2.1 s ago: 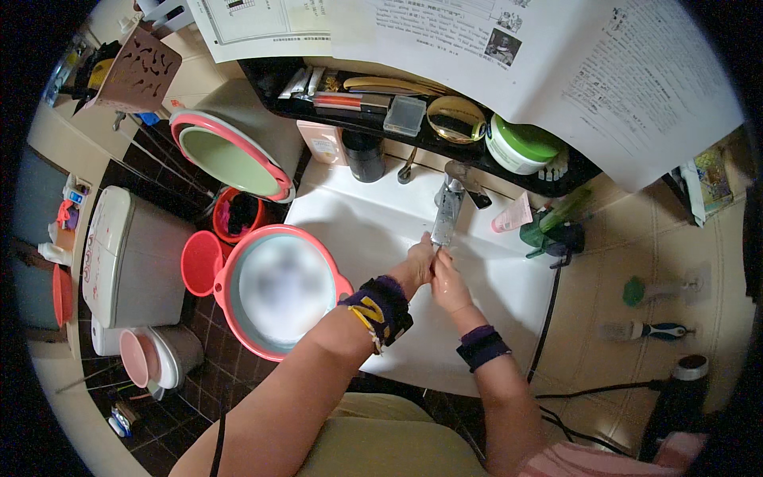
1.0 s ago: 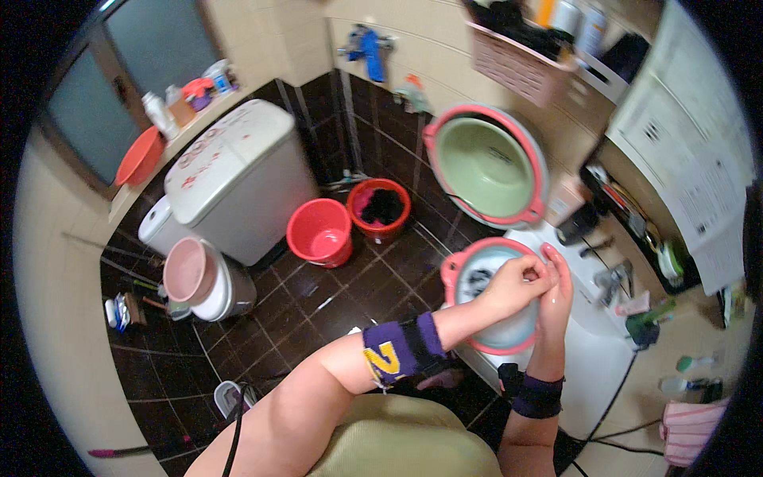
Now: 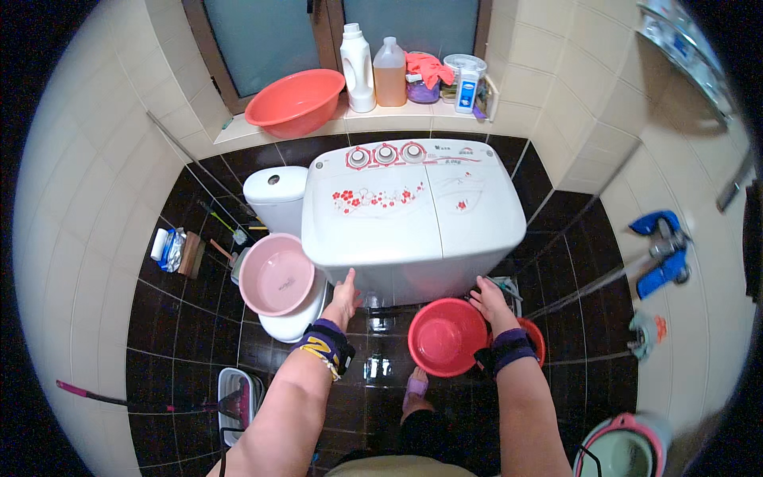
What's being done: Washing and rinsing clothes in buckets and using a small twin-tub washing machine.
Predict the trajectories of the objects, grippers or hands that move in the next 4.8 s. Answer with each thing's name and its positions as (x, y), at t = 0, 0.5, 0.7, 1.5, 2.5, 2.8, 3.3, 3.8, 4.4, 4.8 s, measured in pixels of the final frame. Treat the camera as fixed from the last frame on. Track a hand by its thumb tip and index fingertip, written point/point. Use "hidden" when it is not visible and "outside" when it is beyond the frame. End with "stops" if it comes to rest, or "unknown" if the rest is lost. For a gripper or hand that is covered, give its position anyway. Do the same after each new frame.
white spin tub lid: (477, 209) (477, 209) (477, 209) (482, 184) (436, 113) stops
left hand: (352, 266)/(340, 278) (355, 248)/(340, 270) (348, 242)/(340, 261) (355, 235)/(334, 262) (361, 243)/(340, 272) (338, 253)/(322, 277) (306, 185)/(306, 192) (333, 180)/(324, 176) (324, 169)/(319, 170) (322, 169)/(317, 170)
right hand: (478, 274)/(481, 276) (468, 247)/(471, 245) (463, 249)/(466, 247) (512, 211)/(505, 211) (400, 227)/(402, 225) (346, 217)/(344, 210) (338, 202)/(340, 198) stops

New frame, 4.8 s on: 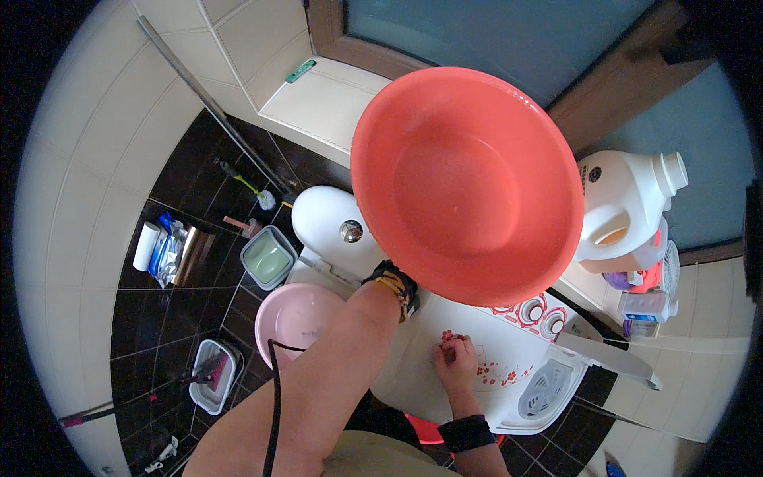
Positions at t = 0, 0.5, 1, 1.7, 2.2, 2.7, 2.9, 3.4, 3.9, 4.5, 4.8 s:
white twin-tub washing machine: (479, 358) (479, 358) (479, 358) (479, 358) (479, 358) (489, 351) (481, 336) (472, 327) (459, 306) stops
translucent round inner lid: (545, 389) (545, 389) (545, 389) (545, 389) (545, 389) (545, 389) (545, 389) (545, 389) (543, 387) (576, 362) (577, 358)
left hand: (429, 237)/(418, 222) (427, 238)/(417, 223) (427, 238)/(418, 224) (436, 242)/(429, 228) (396, 316)/(391, 287) (380, 363)/(359, 339) (391, 366)/(384, 367) (391, 363)/(385, 360) (409, 391)/(392, 398) (489, 422)/(480, 425) (488, 438)/(483, 435)
right hand: (440, 346)/(449, 346) (442, 344)/(451, 346) (443, 344)/(451, 347) (445, 345)/(452, 345) (460, 372)/(462, 369) (529, 421)/(543, 425) (536, 410)/(542, 414) (535, 413)/(540, 415) (527, 415)/(537, 411) (573, 385)/(579, 374) (492, 443)/(496, 437)

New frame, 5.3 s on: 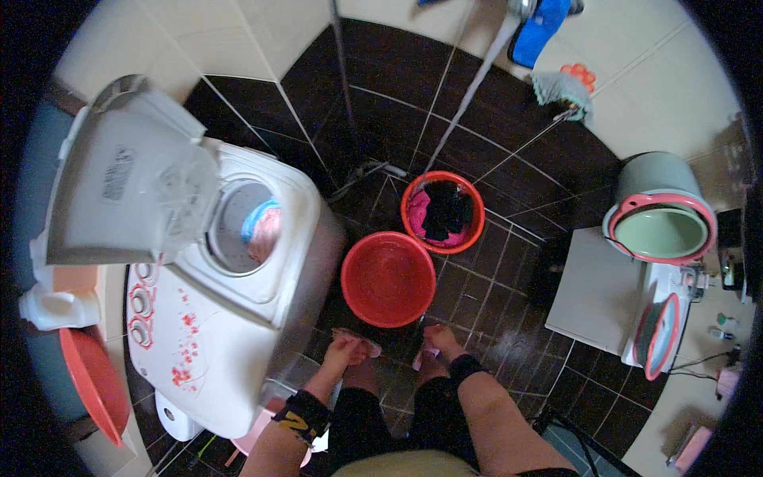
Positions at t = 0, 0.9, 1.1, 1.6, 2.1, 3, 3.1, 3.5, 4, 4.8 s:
pinkish-red plastic bucket: (387, 279) (437, 310) (471, 313) (515, 278) (462, 224) (436, 215) (439, 215) (418, 248) stops
orange-red bucket of dark and pink clothes: (442, 212) (442, 212) (441, 215) (433, 232) (398, 293) (400, 300) (403, 299) (383, 299) stops
left hand: (355, 337)/(358, 338) (395, 250)/(390, 245) (412, 241)/(410, 241) (410, 269)/(407, 264) (366, 341)/(368, 336) (380, 348)/(380, 343) (383, 348)/(383, 343) (369, 338)/(369, 333) (359, 345)/(361, 349) (195, 336)/(204, 337)
right hand: (428, 323)/(423, 327) (462, 349)/(464, 343) (488, 359)/(489, 355) (516, 328)/(516, 324) (481, 267)/(481, 265) (464, 248)/(457, 249) (466, 248)/(461, 248) (453, 268)/(448, 271) (389, 305)/(387, 304) (243, 229)/(244, 231)

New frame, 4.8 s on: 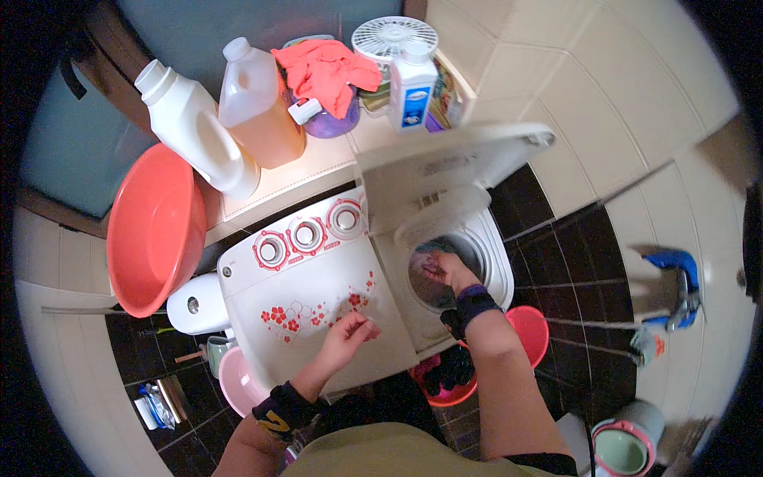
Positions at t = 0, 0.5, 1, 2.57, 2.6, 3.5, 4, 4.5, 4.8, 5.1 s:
bundle of blue and pink towels: (429, 272) hidden hidden (210, 408) (183, 430) (195, 437) (179, 414) hidden (80, 214) (155, 230)
left hand: (369, 322)/(372, 327) (396, 299)/(396, 300) (389, 294)/(392, 298) (211, 465)/(122, 393) outside/(91, 405) (190, 437)/(183, 419) (170, 430)/(153, 404) unknown

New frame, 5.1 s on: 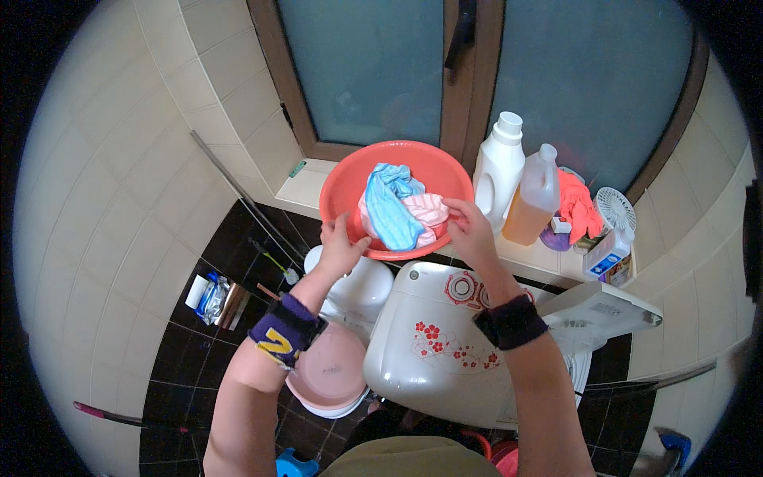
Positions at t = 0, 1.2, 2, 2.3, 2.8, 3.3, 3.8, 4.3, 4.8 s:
bundle of white, black and red clothes: hidden hidden hidden hidden (518, 379) (562, 375) (596, 295) (430, 88) (401, 189)
left hand: (363, 240)/(340, 207) (526, 382)/(528, 378) (521, 378)/(520, 376) (520, 379)/(518, 377) (523, 378)/(529, 364) (536, 386)/(555, 337) (546, 302)/(569, 203) (388, 68)/(385, 4) (376, 220)/(386, 185)
right hand: (451, 220)/(448, 200) (513, 367)/(517, 361) (503, 356)/(508, 354) (503, 360)/(509, 358) (523, 372)/(526, 368) (572, 384)/(579, 367) (643, 284)/(625, 260) (478, 33)/(474, 38) (439, 213)/(454, 200)

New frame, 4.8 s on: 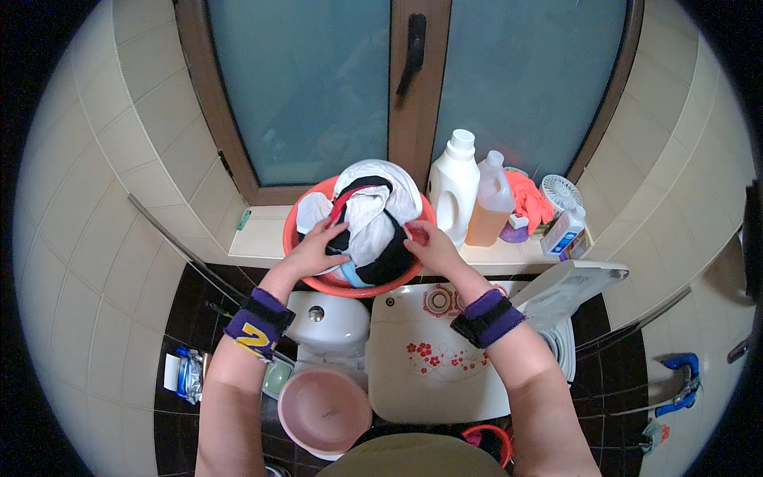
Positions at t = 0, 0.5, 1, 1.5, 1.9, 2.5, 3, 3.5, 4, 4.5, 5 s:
bundle of white and peach clothes: hidden hidden (550, 358) hidden hidden hidden (517, 376) (557, 351) (528, 321) (383, 118) (357, 232)
left hand: (346, 259)/(346, 221) (420, 267)/(424, 255) (536, 359)/(538, 351) (495, 380)/(497, 378) (451, 384)/(450, 380) (453, 381)/(452, 378) (505, 377)/(504, 384) (551, 362)/(560, 351) (545, 326)/(553, 288) (347, 29)/(374, 35) (326, 230)/(325, 230)
right hand: (406, 238)/(415, 222) (457, 289)/(457, 277) (552, 370)/(556, 363) (559, 385)/(565, 381) (554, 386)/(559, 382) (555, 385)/(562, 382) (558, 382)/(565, 378) (559, 375)/(567, 364) (519, 355)/(534, 307) (416, 124)/(436, 92) (368, 261)/(373, 228)

